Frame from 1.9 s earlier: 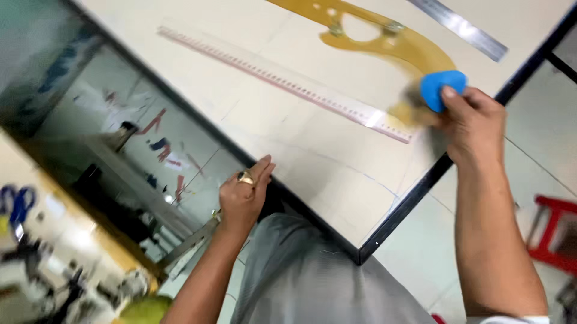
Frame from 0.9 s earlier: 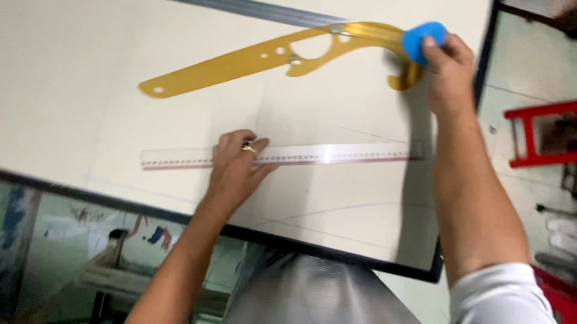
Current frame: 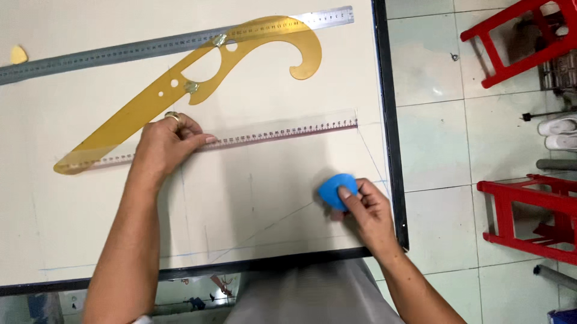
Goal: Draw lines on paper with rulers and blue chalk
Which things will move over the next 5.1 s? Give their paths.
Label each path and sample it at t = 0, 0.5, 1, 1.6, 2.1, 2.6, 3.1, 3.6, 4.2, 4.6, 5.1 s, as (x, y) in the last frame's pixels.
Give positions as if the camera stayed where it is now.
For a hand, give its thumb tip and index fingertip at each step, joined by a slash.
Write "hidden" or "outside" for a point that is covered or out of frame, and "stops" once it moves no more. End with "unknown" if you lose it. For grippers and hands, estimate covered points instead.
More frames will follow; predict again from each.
blue tailor's chalk: (337, 190) (277, 216) (279, 147) (297, 145) (309, 143) (311, 144) stops
left hand: (212, 144)/(200, 136) (209, 136)/(194, 130) (213, 131)/(194, 129) (199, 130)/(196, 121) (216, 142)/(212, 124) (221, 146)/(223, 122) stops
right hand: (343, 189)/(341, 193) (280, 226)/(283, 225) (272, 153)/(295, 132) (291, 149)/(311, 136) (303, 146)/(320, 135) (305, 147)/(317, 157) (311, 146)/(324, 154) (311, 147)/(325, 160) (310, 147)/(323, 154) (311, 147)/(324, 148) (309, 147)/(326, 135)

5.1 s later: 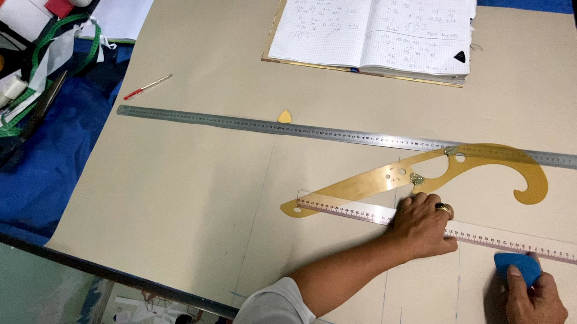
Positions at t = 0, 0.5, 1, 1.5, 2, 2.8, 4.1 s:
blue tailor's chalk: (518, 267) (517, 267) (526, 282) (403, 310) (421, 315) (455, 280) (463, 263)
clear plastic ruler with red scale: (441, 228) (440, 227) (436, 225) (429, 222) (431, 224) (435, 224) (440, 224)
left hand: (453, 243)/(447, 219) (452, 243)/(446, 221) (452, 240)/(448, 218) (447, 231)/(443, 214) (450, 237)/(446, 218) (448, 236)/(446, 217) (433, 234)/(445, 218)
right hand: (514, 267)/(532, 260) (514, 268)/(526, 270) (519, 283)/(519, 299) (400, 320)/(404, 318) (419, 322)/outside (450, 286)/(460, 297) (464, 269)/(469, 276)

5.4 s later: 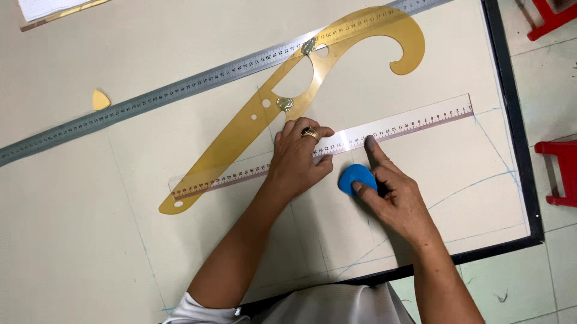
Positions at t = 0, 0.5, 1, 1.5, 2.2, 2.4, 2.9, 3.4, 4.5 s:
blue tailor's chalk: (357, 179) (358, 179) (358, 180) (358, 180) (360, 179) (360, 181) (432, 222) (460, 296) (401, 302)
clear plastic ruler with red scale: (325, 145) (325, 144) (326, 145) (326, 145) (323, 148) (321, 149) (321, 148) (413, 214) (363, 263)
left hand: (325, 160)/(329, 136) (330, 157)/(329, 134) (338, 154)/(330, 133) (339, 153)/(329, 135) (343, 155)/(332, 134) (341, 156)/(331, 135) (343, 153)/(335, 136) (399, 216)/(389, 220) (353, 212)/(345, 164)
right hand: (356, 187)/(362, 189) (356, 186)/(363, 189) (356, 186)/(363, 186) (357, 188)/(361, 188) (360, 187)/(365, 187) (361, 190)/(366, 190) (434, 219)/(433, 220) (461, 311)/(451, 282) (401, 311)/(396, 299)

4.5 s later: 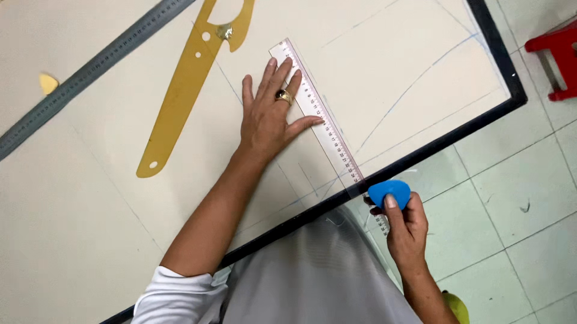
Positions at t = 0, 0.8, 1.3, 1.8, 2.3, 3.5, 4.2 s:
blue tailor's chalk: (389, 193) (403, 181) (299, 23) (291, 19) (326, 5) (308, 45) outside
clear plastic ruler with red scale: (343, 167) (346, 171) (343, 158) (328, 145) (330, 136) stops
left hand: (321, 121)/(298, 73) (321, 120)/(299, 71) (318, 106)/(298, 70) (312, 100)/(288, 67) (309, 90)/(281, 51) (309, 88)/(281, 64) (310, 87)/(283, 45)
right hand: (390, 201)/(385, 194) (402, 189)/(397, 182) (297, 25)/(295, 16) (290, 19)/(287, 15) (326, 13)/(324, 2) (305, 48)/(309, 42) (286, 3)/outside

